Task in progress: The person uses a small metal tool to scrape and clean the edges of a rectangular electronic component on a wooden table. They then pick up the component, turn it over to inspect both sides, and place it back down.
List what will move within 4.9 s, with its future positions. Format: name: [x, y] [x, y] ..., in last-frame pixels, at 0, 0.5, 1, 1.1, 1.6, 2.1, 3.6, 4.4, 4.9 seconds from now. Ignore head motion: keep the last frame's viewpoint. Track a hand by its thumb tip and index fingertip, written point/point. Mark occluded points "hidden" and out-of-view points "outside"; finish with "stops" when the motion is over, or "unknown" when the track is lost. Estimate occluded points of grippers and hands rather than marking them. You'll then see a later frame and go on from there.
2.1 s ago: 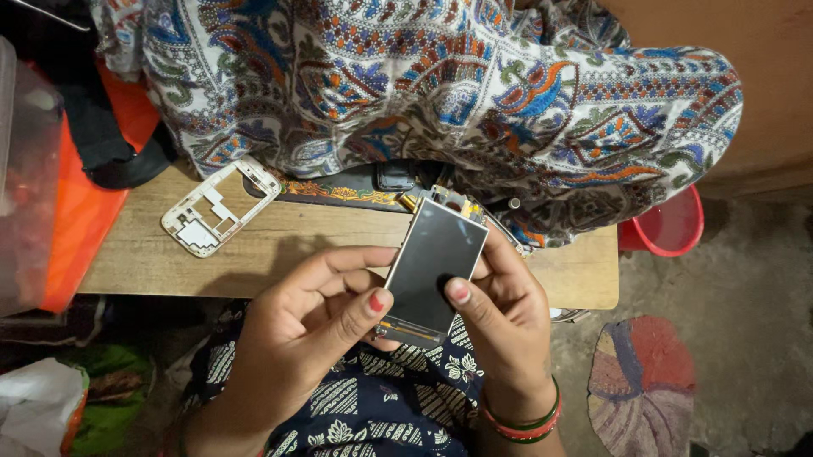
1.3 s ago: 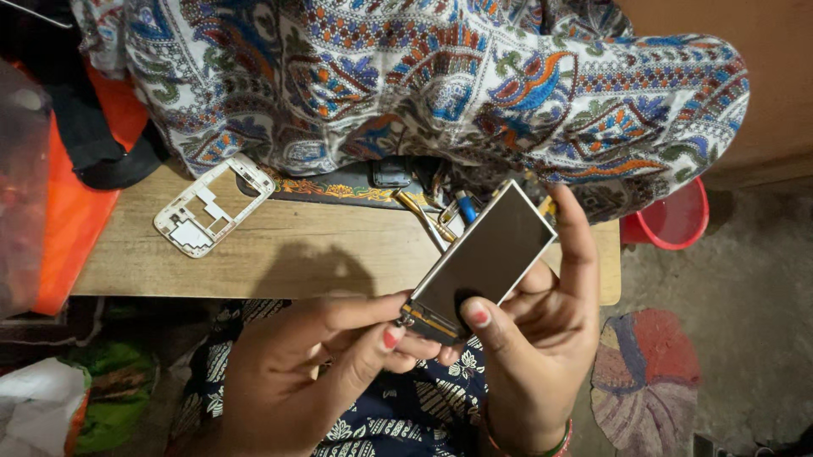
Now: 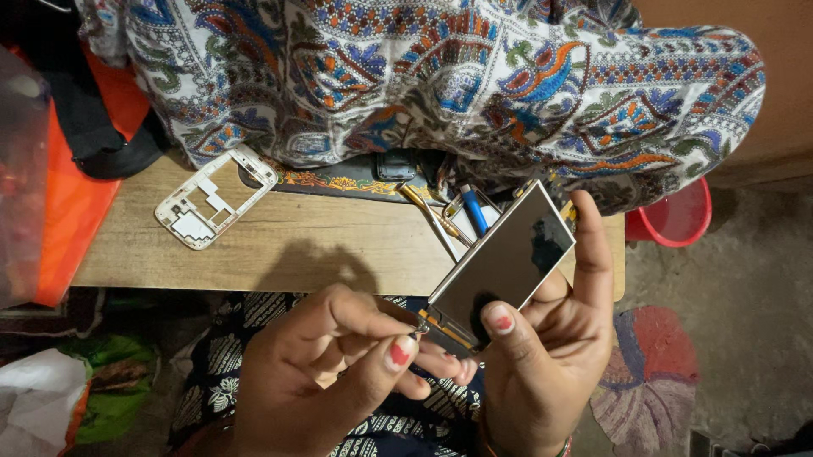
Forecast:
phone circuit board with attached LCD screen: [499, 267] [498, 266] [502, 265] [501, 267] [492, 271] [482, 265] [480, 249] [456, 243] [457, 241]
left hand: [391, 353]/[396, 346] [392, 350]/[393, 343] [400, 330]/[396, 315] [398, 331]/[391, 319] [392, 335]/[381, 318] [398, 335]/[390, 324] [381, 318]/[379, 308] [379, 291]/[384, 287] [383, 287]/[384, 283]
right hand: [495, 299]/[580, 210] [494, 299]/[580, 211] [485, 299]/[603, 226] [481, 304]/[604, 230] [476, 311]/[594, 223] [498, 280]/[555, 203] [473, 284]/[574, 182] [476, 273]/[522, 197] [498, 253]/[500, 197]

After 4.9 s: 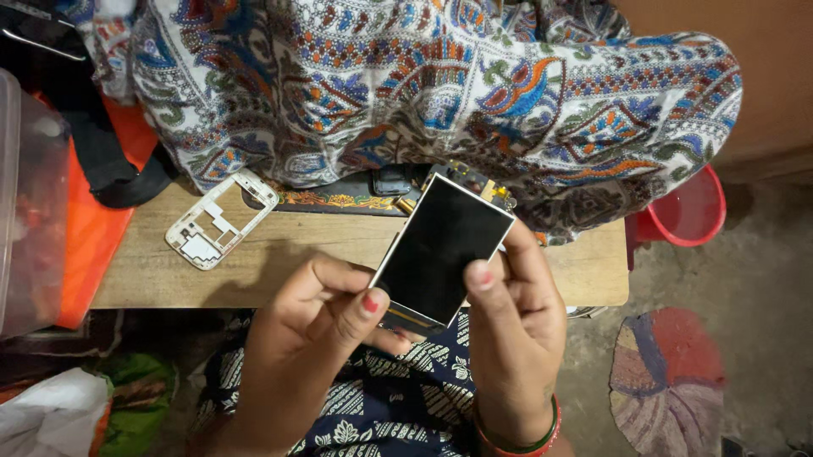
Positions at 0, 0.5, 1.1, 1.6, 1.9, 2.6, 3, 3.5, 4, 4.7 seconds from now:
phone circuit board with attached LCD screen: [443, 250] [476, 288] [464, 269] [457, 277] [458, 285] [441, 265] [438, 266] [439, 260] [441, 267] [444, 276]
left hand: [372, 296]/[375, 292] [401, 303]/[421, 321] [398, 308]/[416, 296] [405, 334]/[402, 336] [398, 344]/[390, 340] [385, 321]/[383, 321] [376, 320]/[387, 326] [378, 319]/[385, 317] [381, 329]/[382, 327] [387, 339]/[385, 335]
right hand: [482, 261]/[485, 207] [493, 264]/[477, 176] [479, 257]/[506, 203] [501, 265]/[502, 212] [500, 283]/[507, 217] [497, 291]/[489, 234] [495, 286]/[485, 228] [476, 311]/[495, 233] [471, 328]/[498, 242] [472, 328]/[484, 252]

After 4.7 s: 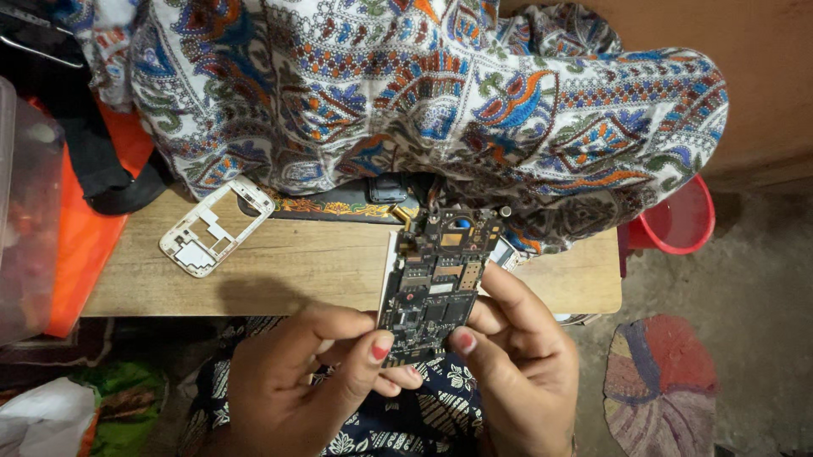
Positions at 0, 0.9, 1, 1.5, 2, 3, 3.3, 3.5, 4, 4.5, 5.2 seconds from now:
phone circuit board with attached LCD screen: [436, 284] [428, 276] [426, 275] [427, 277] [424, 277] [426, 271] [423, 277] [408, 260] [354, 254] [360, 245] [365, 245]
blue-handled metal pry tool: [504, 241] [504, 241] [504, 241] [504, 241] [504, 241] [504, 241] [504, 241] [504, 241] [504, 241] [504, 241] [475, 236]
left hand: [378, 346]/[377, 343] [371, 340]/[373, 328] [368, 333]/[373, 325] [368, 334]/[375, 329] [378, 343]/[377, 333] [384, 341]/[379, 328] [379, 319]/[363, 289] [378, 276]/[369, 256] [348, 245]/[373, 224] [364, 242]/[372, 240] [359, 239]/[350, 205]
right hand: [463, 335]/[475, 261] [456, 327]/[463, 263] [456, 332]/[464, 264] [455, 336]/[464, 262] [467, 309]/[455, 261] [450, 311]/[448, 259] [449, 319]/[451, 266] [424, 296]/[434, 253] [359, 297]/[367, 266] [360, 279]/[377, 244] [475, 263]/[489, 246]

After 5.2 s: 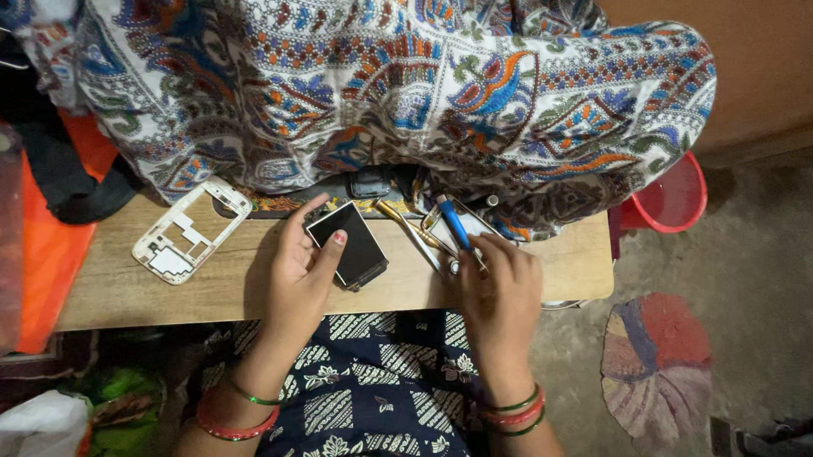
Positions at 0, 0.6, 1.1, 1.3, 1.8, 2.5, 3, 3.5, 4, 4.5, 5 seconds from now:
phone circuit board with attached LCD screen: [347, 244] [346, 234] [335, 232] [335, 233] [331, 229] [335, 234] [346, 240] [337, 243] [303, 248] [319, 253] [336, 262]
blue-handled metal pry tool: [459, 230] [490, 240] [398, 251] [408, 247] [447, 241] [392, 239] [369, 217] stops
small round silver phone speaker: [453, 265] [453, 265] [453, 265] hidden hidden hidden hidden hidden [455, 263] [460, 253] [384, 232]
left hand: [340, 237]/[328, 202] [333, 226]/[324, 185] [317, 224]/[311, 179] [315, 221]/[310, 179] [310, 220]/[312, 177] [317, 226]/[311, 179] [333, 230]/[321, 182] [318, 232]/[330, 187] [270, 201]/[330, 184] [295, 206]/[353, 198] [318, 218]/[369, 210]
right hand: [462, 256]/[476, 237] [506, 268]/[515, 251] [409, 273]/[414, 257] [419, 271]/[424, 255] [456, 276]/[462, 254] [437, 263]/[444, 248] [466, 270]/[463, 252] [469, 275]/[456, 253] [462, 270]/[472, 261] [464, 268]/[466, 245] [395, 243]/[390, 224]

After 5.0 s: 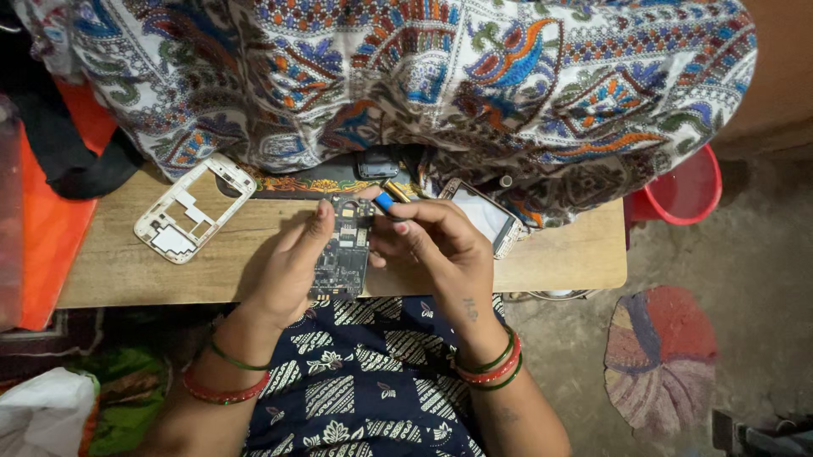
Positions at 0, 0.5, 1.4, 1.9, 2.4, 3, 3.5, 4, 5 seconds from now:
phone circuit board with attached LCD screen: [342, 249] [342, 255] [351, 264] [351, 270] [355, 266] stops
small round silver phone speaker: [393, 220] [364, 211] [362, 220] [359, 228] [360, 227] hidden hidden hidden hidden
left hand: [324, 203]/[377, 196] [332, 213]/[366, 211] [352, 234]/[361, 227] [354, 235]/[360, 227] [354, 233]/[361, 225] [354, 227]/[362, 220] [355, 231]/[369, 221] [355, 234]/[372, 220] [352, 224]/[371, 217]
right hand: [404, 231]/[399, 212] [375, 221]/[375, 200] [372, 224]/[380, 211] [367, 233]/[377, 225] [369, 235]/[377, 219] [373, 243]/[381, 231] [375, 246]/[373, 240] [379, 250]/[367, 235] [365, 240]/[368, 224]

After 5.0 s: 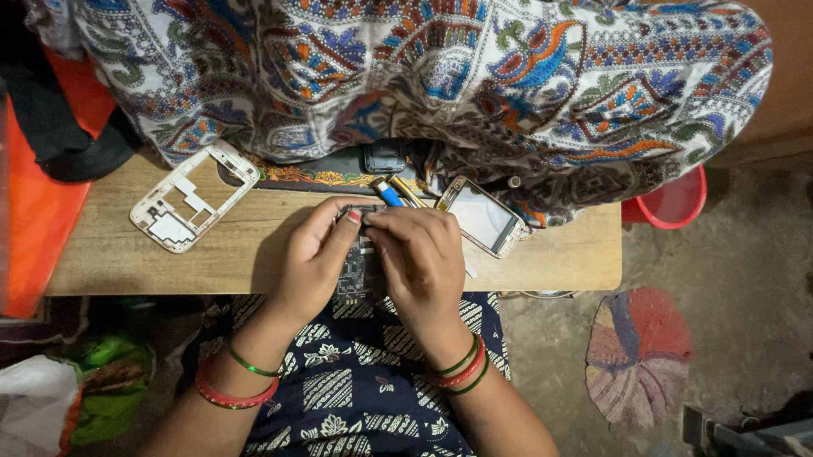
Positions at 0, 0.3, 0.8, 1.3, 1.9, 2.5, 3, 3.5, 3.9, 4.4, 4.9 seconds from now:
phone circuit board with attached LCD screen: [358, 254] [361, 254] [353, 245] [352, 243] [359, 240] [365, 248] [372, 245] [379, 222] [378, 233] [373, 227] [375, 221]
small round silver phone speaker: hidden [369, 218] [348, 214] [350, 209] [352, 205] [365, 215] [375, 211] hidden hidden hidden hidden
left hand: [357, 216]/[375, 209] [354, 215]/[375, 205] [333, 208]/[353, 199] [335, 205]/[351, 197] [340, 202]/[353, 188] [355, 208]/[365, 194] [364, 217]/[367, 187] [372, 234]/[371, 186] [367, 247]/[374, 190] [340, 223]/[365, 186] [338, 217]/[364, 175]
right hand: [372, 232]/[378, 217] [371, 231]/[390, 201] [377, 249]/[399, 207] [369, 264]/[373, 240] [379, 250]/[373, 237] [378, 227]/[382, 222] [387, 226]/[392, 218] [375, 234]/[392, 224] [360, 249]/[377, 230] [358, 268]/[374, 219] [481, 245]/[519, 210]

